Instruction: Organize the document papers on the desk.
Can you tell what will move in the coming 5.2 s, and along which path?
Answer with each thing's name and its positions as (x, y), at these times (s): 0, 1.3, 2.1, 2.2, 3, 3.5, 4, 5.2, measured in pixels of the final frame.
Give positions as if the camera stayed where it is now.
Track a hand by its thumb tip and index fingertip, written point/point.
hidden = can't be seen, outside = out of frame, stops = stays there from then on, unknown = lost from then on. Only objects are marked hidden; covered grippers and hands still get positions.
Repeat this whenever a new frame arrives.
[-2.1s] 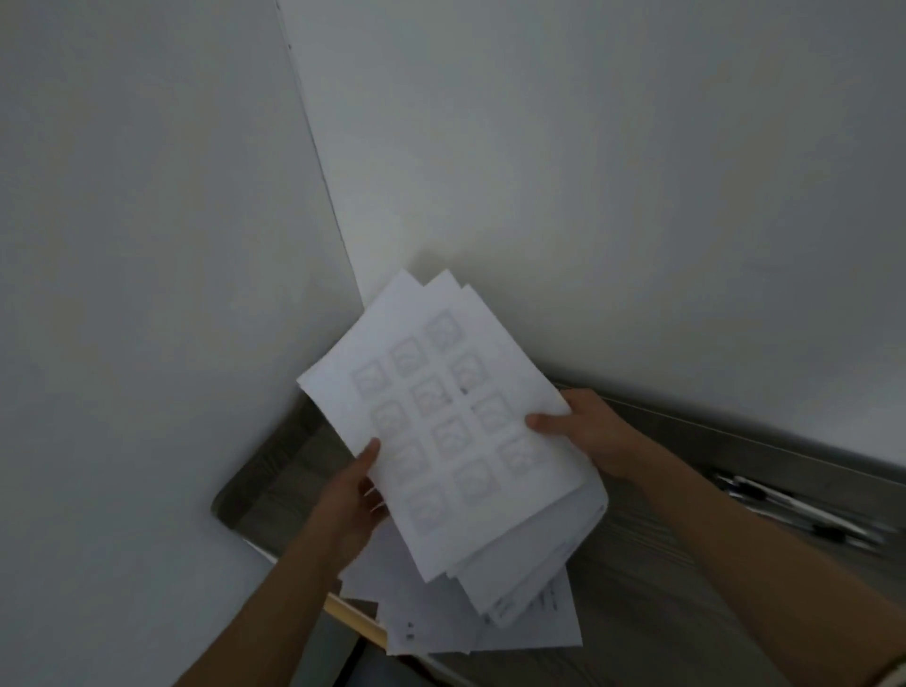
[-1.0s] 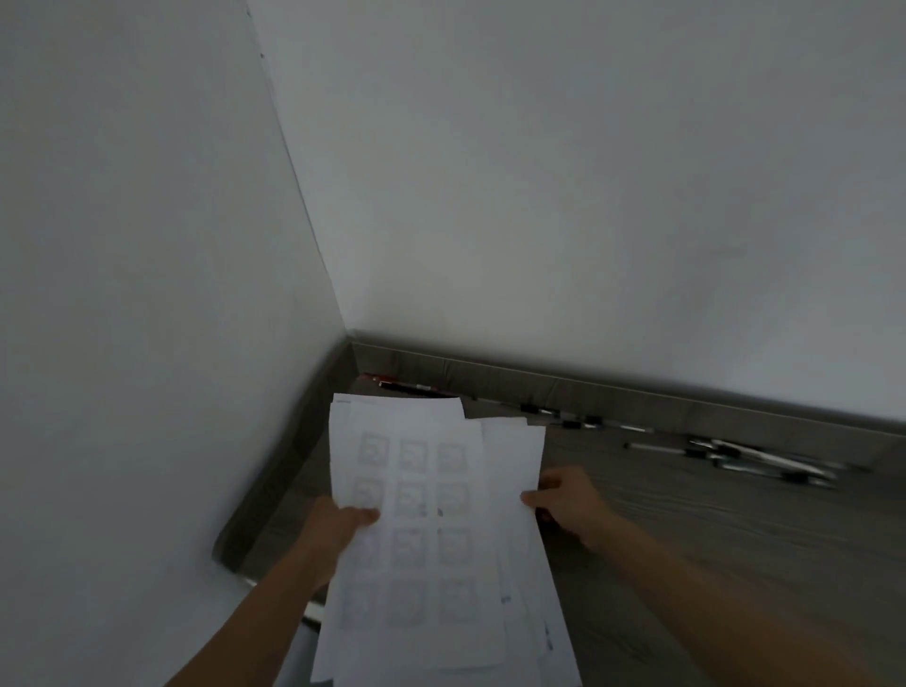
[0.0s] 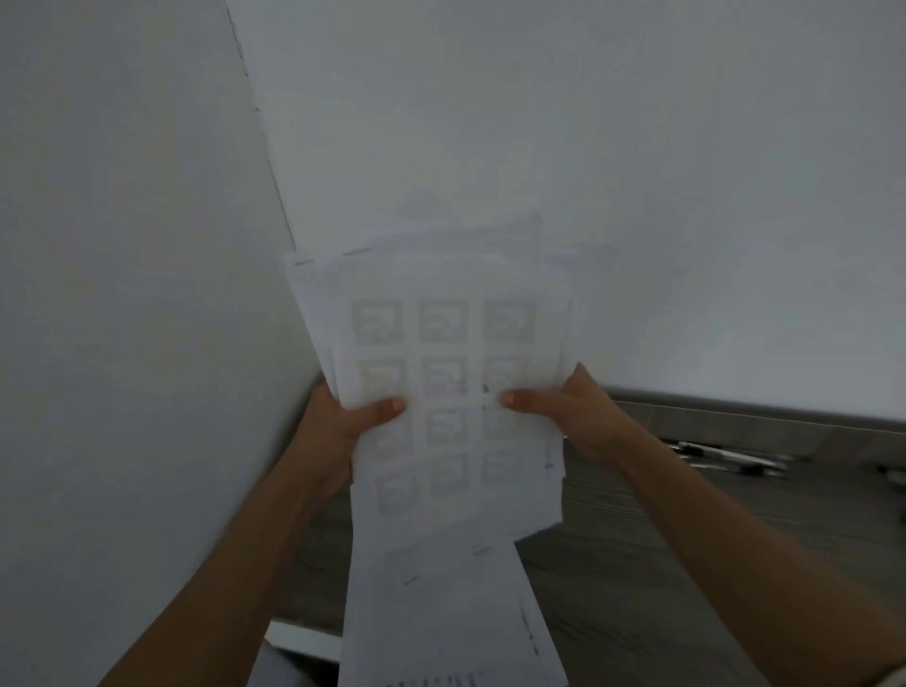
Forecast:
white paper sheets with printed square grid: (444, 404) (497, 536) (659, 447) (659, 447) outside outside outside outside
left hand: (411, 413)/(396, 372) (442, 526)/(426, 504) (573, 443)/(555, 415) (587, 470)/(563, 435) (860, 519)/(873, 526) outside outside outside
right hand: (504, 399)/(499, 373) (538, 512)/(535, 504) (653, 451)/(646, 428) (645, 483)/(640, 454) outside outside outside outside

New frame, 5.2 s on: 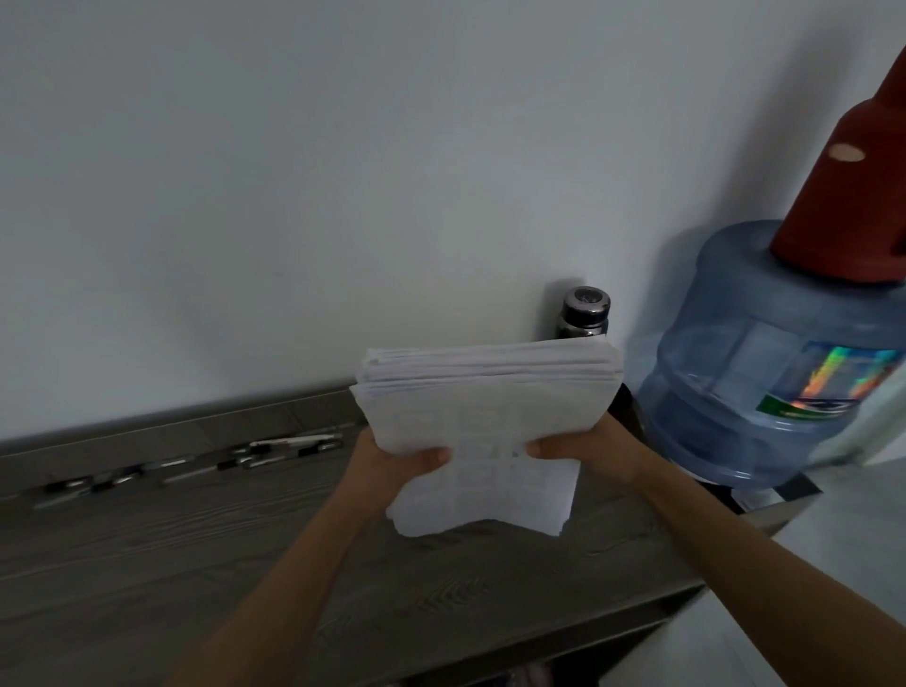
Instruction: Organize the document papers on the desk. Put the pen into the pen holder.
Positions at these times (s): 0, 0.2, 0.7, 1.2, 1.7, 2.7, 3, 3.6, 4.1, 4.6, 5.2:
white paper sheets with printed square grid: (486, 446) (488, 464) (512, 662) outside outside (525, 671) outside outside hidden hidden hidden
thick stack of printed documents: (487, 425) (490, 432) (520, 642) outside outside (525, 671) outside outside hidden hidden hidden
left hand: (445, 455)/(430, 422) (447, 471)/(434, 433) (480, 555)/(472, 549) (401, 599)/(394, 575) (404, 600)/(400, 571) (402, 603)/(400, 580) (321, 625)/(324, 586) (6, 684)/(11, 666) outside outside outside
right hand: (532, 450)/(527, 405) (529, 463)/(525, 424) (586, 590)/(590, 554) outside (563, 643)/(568, 653) (526, 656)/(538, 676) (481, 679)/outside (191, 593)/(209, 584) (2, 554)/(14, 544) outside outside

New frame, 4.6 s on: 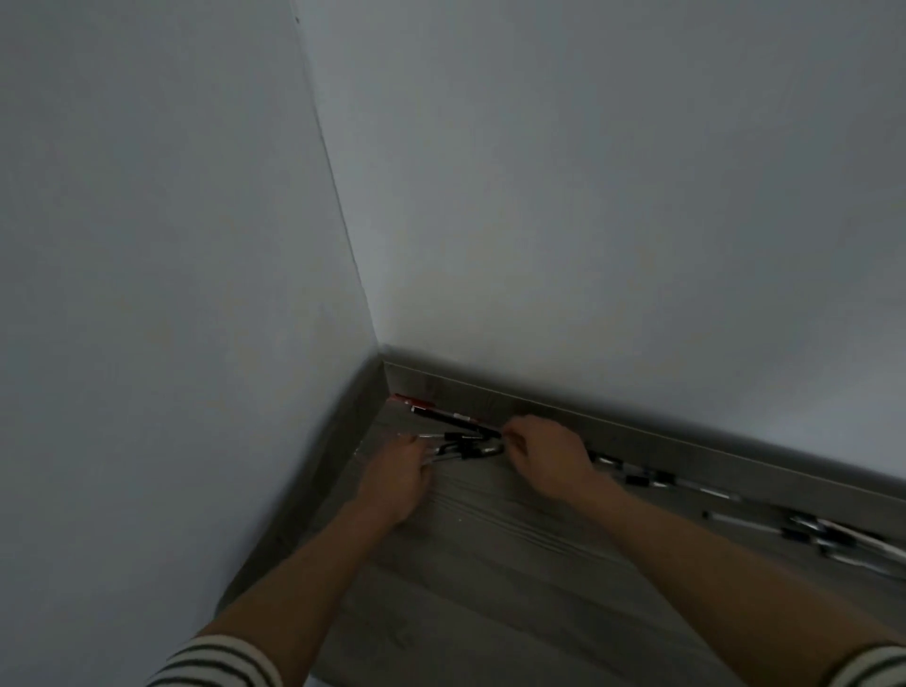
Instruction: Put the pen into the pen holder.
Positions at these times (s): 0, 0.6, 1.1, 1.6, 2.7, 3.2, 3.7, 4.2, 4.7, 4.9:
bunch of black pens: (456, 448) (399, 475) (365, 451) (423, 441) outside outside outside outside outside outside
bunch of red and black pens: (453, 419) (439, 415) (458, 427) (518, 470) outside outside outside outside outside outside
left hand: (424, 467)/(427, 453) (375, 506)/(378, 492) (360, 481)/(368, 467) (425, 468)/(426, 473) outside outside outside outside outside outside
right hand: (507, 441)/(500, 434) (449, 432)/(445, 411) (471, 439)/(469, 423) (517, 480)/(536, 478) outside outside outside outside outside outside

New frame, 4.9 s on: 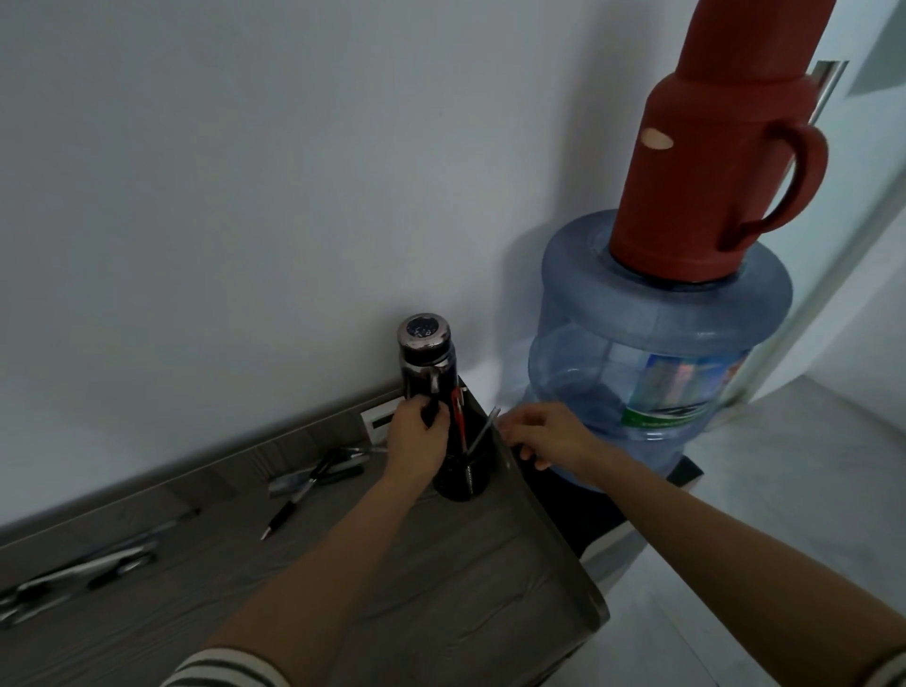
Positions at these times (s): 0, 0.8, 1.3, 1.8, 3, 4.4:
bunch of black pens: (435, 415) (413, 447) hidden hidden hidden hidden
bunch of clear pens with black grips: outside outside outside outside outside (12, 677)
bunch of white and clear pens: (78, 578) (78, 578) (77, 581) (107, 569) (144, 558) (226, 541)
left hand: (444, 405)/(446, 411) (85, 516)/(91, 514) outside outside outside outside
right hand: (507, 435)/(501, 435) (218, 505)/(224, 498) outside outside (30, 611)/(40, 582) (151, 562)/(175, 532)

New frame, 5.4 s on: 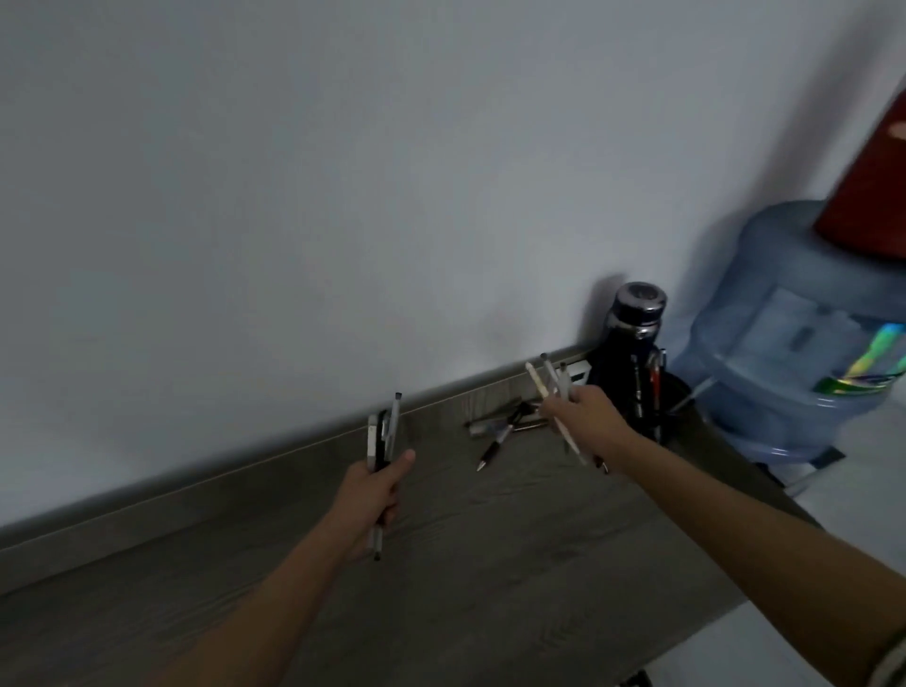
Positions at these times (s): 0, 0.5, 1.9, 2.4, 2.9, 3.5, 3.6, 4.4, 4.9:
bunch of clear pens with black grips: (381, 472) (526, 417) (619, 355) (632, 371) (649, 381) (645, 397) stops
bunch of white and clear pens: (566, 411) (706, 333) (690, 387) (687, 388) (680, 385) (672, 389) stops
black-capped pens: (501, 438) (501, 438) (501, 438) (501, 438) (501, 438) (501, 438) (501, 438) (500, 437) (433, 451)
bunch of grey translucent pens: (507, 422) (507, 422) (507, 422) (507, 422) (507, 422) (507, 422) (507, 422) (542, 427) (512, 436)
left hand: (412, 457)/(385, 476) (545, 392)/(559, 428) (643, 341)/(652, 351) (668, 362)/(656, 359) (642, 352)/(649, 340) (528, 386)/(528, 383) (502, 407)/(499, 405) (488, 459)/(490, 440) (439, 453)/(432, 477)
right hand: (543, 409)/(551, 424) (688, 309)/(687, 332) (697, 366)/(694, 366) (700, 370)/(692, 370) (689, 369)/(684, 361) (667, 353)/(657, 341) (639, 372)/(626, 360) (566, 420)/(565, 417) (528, 446)/(528, 436)

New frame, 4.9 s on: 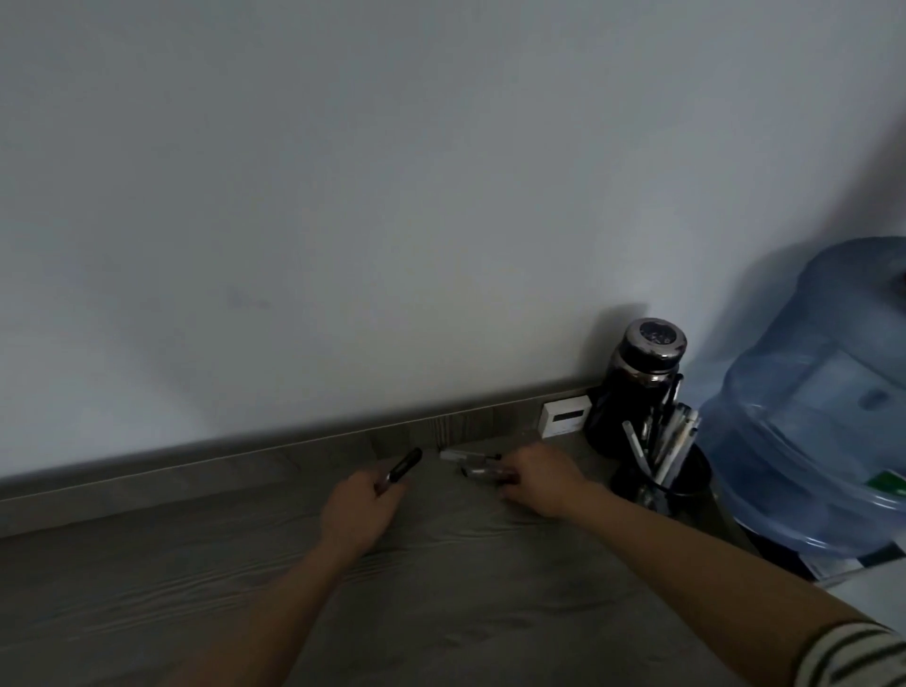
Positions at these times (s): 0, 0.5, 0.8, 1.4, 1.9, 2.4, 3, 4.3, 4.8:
black-capped pens: (394, 475) (482, 481) (459, 484) (424, 467) (510, 474) (514, 456) (582, 423) (666, 429) (681, 443)
bunch of grey translucent pens: (488, 467) (569, 455) (576, 448) (517, 473) (623, 512) (789, 403) (737, 466) (745, 440) (757, 460)
left hand: (400, 478)/(386, 504) (468, 477)/(481, 462) (448, 485)/(451, 472) (416, 479)/(419, 472) (497, 483)/(497, 466) (511, 470)/(513, 476) (594, 402)/(568, 432) (640, 415)/(645, 395) (656, 420)/(667, 391)
right hand: (500, 486)/(505, 473) (564, 470)/(574, 489) (569, 464)/(571, 480) (526, 499)/(542, 500) (593, 527)/(623, 560) (712, 389)/(710, 431) (685, 447)/(701, 440) (687, 396)/(685, 381) (713, 431)/(697, 428)

